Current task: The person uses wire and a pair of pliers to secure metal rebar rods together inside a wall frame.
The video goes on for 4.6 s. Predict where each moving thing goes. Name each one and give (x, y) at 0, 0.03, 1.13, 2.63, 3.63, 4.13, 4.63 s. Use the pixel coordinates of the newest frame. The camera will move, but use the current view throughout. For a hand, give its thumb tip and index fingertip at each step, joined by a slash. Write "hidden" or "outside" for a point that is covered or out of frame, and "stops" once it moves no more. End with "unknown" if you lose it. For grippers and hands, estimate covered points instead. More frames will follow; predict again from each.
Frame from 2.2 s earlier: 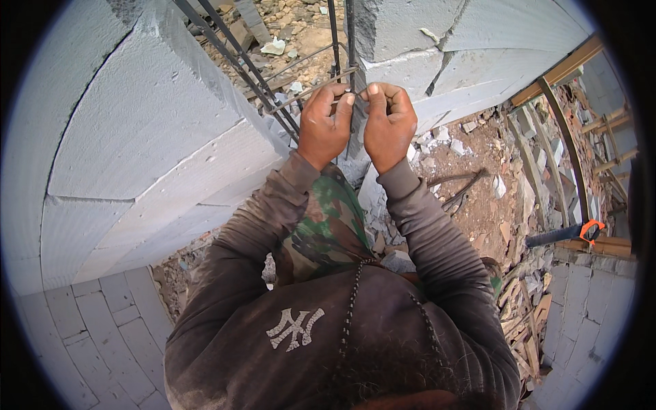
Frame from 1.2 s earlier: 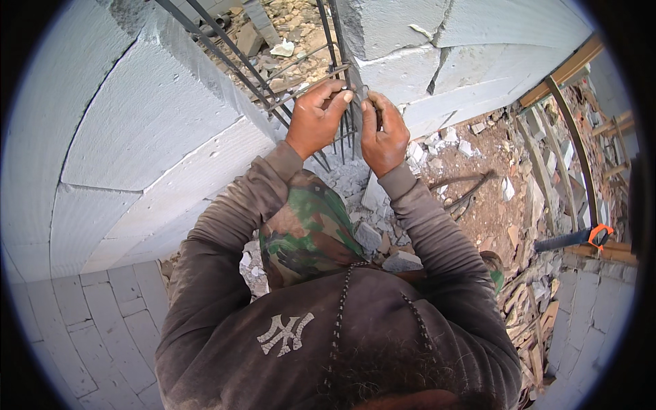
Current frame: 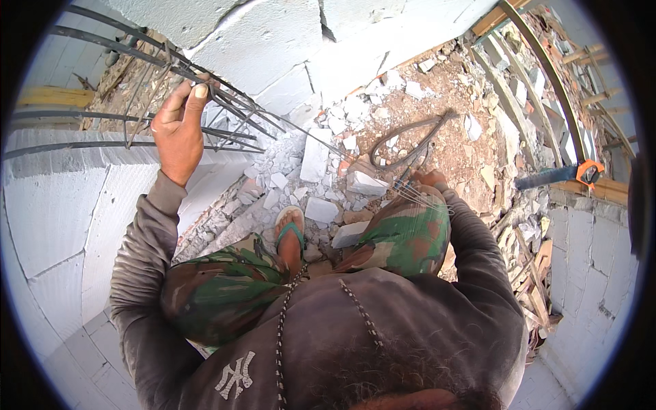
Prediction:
blue-handled pliers: (408, 189) (404, 184) (309, 89) (200, 175) (268, 90) (265, 93) (237, 139)
length of thin tie wire: (302, 131) (301, 131) (262, 102) (262, 57) (237, 65) (247, 79) (253, 99)
left hand: (204, 89)/(209, 78) (204, 89)/(209, 80) (212, 87)/(215, 74) (214, 83)/(218, 69) stops
right hand: (413, 173)/(426, 178) (410, 175)/(424, 180) (366, 106)/(355, 90) (284, 123)/(307, 150) (304, 75)/(332, 86) (299, 83)/(312, 99) (296, 92)/(324, 135)

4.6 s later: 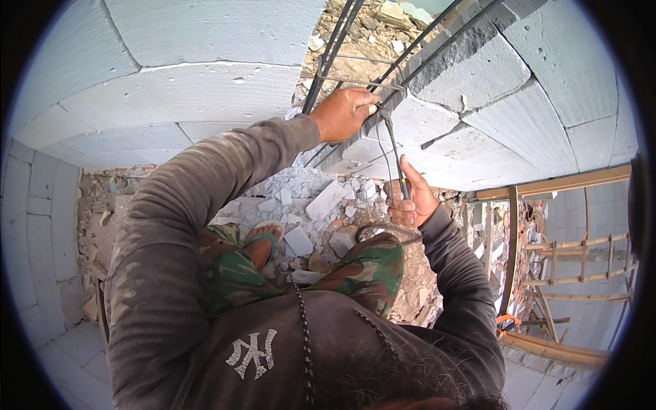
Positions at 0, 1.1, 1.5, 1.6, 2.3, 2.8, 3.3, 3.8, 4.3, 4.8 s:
blue-handled pliers: (397, 161) (390, 163) (374, 194) (366, 200) (361, 215) (367, 215) (374, 215) stops
length of thin tie wire: (381, 141) (377, 115) (363, 153) (355, 160) (324, 171) (344, 175) (323, 174) (330, 163) (330, 164) (323, 169)
left hand: (369, 109)/(378, 104) (373, 110)/(377, 102) (363, 145)/(367, 142) (354, 153)/(358, 159) (325, 161)/(325, 170) (348, 156)/(354, 162) (326, 156)/(327, 161) (336, 146)/(333, 151) (329, 155)/(323, 153) (326, 150)/(326, 137)
right hand: (407, 162)/(404, 195) (404, 173)/(375, 179) (380, 204)/(352, 213) (365, 210)/(340, 213) (364, 222)/(350, 214) (341, 182)/(331, 181) (323, 182)/(319, 184) (332, 179)/(324, 181) (335, 171)/(330, 169) (328, 175)/(324, 173)

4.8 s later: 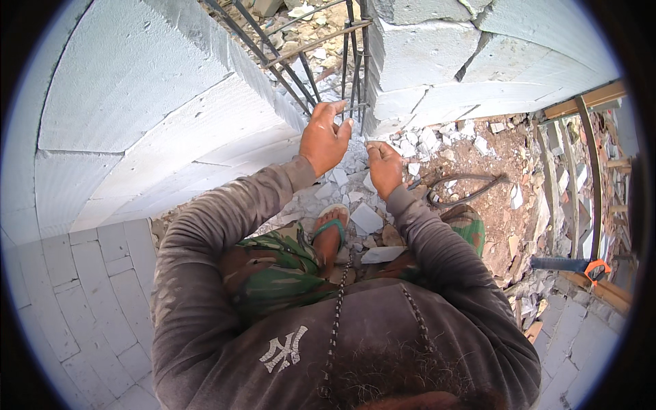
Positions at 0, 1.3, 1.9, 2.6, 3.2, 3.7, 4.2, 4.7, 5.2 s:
length of thin tie wire: (361, 139) (360, 111) (356, 107) (352, 110) (350, 112) (351, 116) (358, 112) (349, 109) (348, 109)
left hand: (348, 122)/(343, 108) (347, 96)/(350, 102) (343, 98)/(344, 101) (349, 119)/(349, 111) (343, 112)/(353, 111) (348, 122)/(353, 125) (363, 129)/(360, 128) (347, 103)/(348, 101) (344, 110)/(351, 100)
right hand: (368, 144)/(364, 143) (369, 119)/(365, 112) (365, 117)/(361, 111) (355, 118)/(352, 110) (353, 116)/(349, 113) (357, 118)/(358, 114) (356, 116)/(356, 116) (355, 110)/(350, 112) (420, 191)/(430, 196)

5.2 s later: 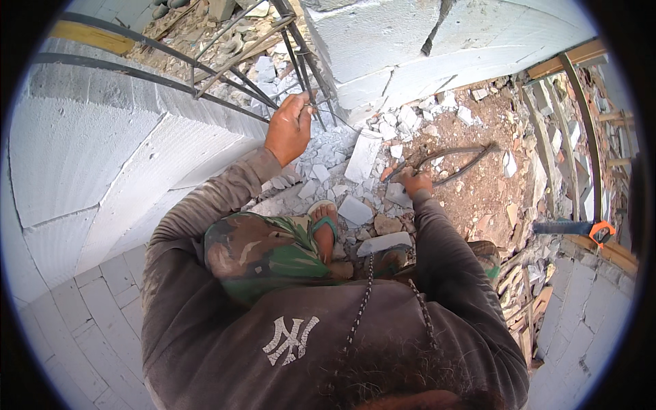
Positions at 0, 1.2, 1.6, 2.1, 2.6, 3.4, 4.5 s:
blue-handled pliers: (398, 170) (372, 167) (350, 150) (348, 147) (348, 143) (348, 151) (348, 136)
length of thin tie wire: (311, 107) (322, 101) stops
right hand: (407, 173)/(419, 175) (367, 159)/(356, 154) (335, 143)/(340, 141) (333, 139)/(341, 136) (328, 142)/(344, 146) (353, 139)/(348, 171) (346, 149)/(357, 137)

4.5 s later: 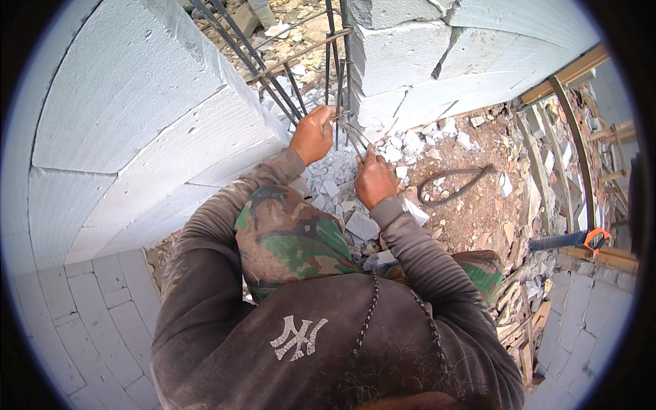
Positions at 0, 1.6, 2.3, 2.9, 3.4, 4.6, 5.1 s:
blue-handled pliers: (363, 150) (356, 145) (371, 169) (363, 174) (367, 177) (370, 234) (370, 234)
length of thin tie wire: (342, 116) (341, 116) (362, 142) (358, 147) (357, 146) (405, 201) (386, 136)
left hand: (329, 121)/(339, 111) (330, 127)/(335, 110) (360, 122)/(362, 132) (362, 124)/(365, 133) (363, 124)/(360, 134) (363, 207)/(364, 211) (302, 144)/(283, 128)
right hand: (360, 161)/(371, 152) (354, 151)/(360, 163) (359, 172)/(370, 171) (368, 164)/(357, 189) (367, 170)/(361, 187) (412, 203)/(413, 204) (392, 159)/(387, 163)

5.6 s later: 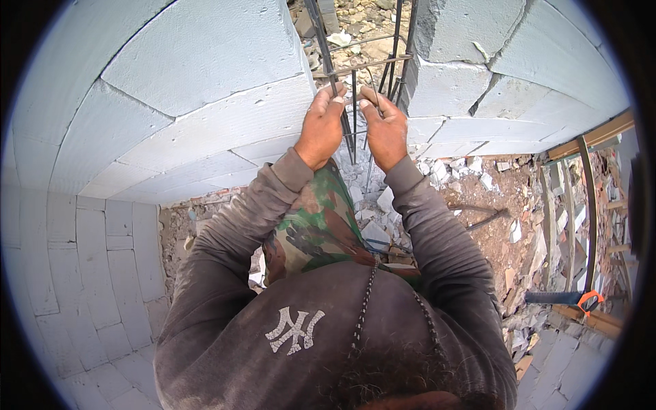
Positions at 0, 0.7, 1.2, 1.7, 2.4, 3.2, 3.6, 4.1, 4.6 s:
length of thin tie wire: (374, 94) (360, 90) (359, 85) (355, 82) (349, 82) (351, 81) (348, 83) stops
left hand: (344, 100)/(344, 87) (340, 94)/(357, 93) (340, 92)/(358, 90) (340, 91)/(353, 77) (326, 89)/(352, 81) (348, 98)/(357, 79) (355, 110)/(359, 84) (341, 99)/(353, 80) (336, 89)/(356, 85)
right hand: (364, 103)/(362, 92) (363, 109)/(354, 101) (375, 90)/(366, 84) (367, 86)/(361, 83) (360, 85)/(354, 85) (361, 84)/(358, 84) (328, 82)/(351, 87) (338, 96)/(357, 86) (350, 100)/(355, 86)

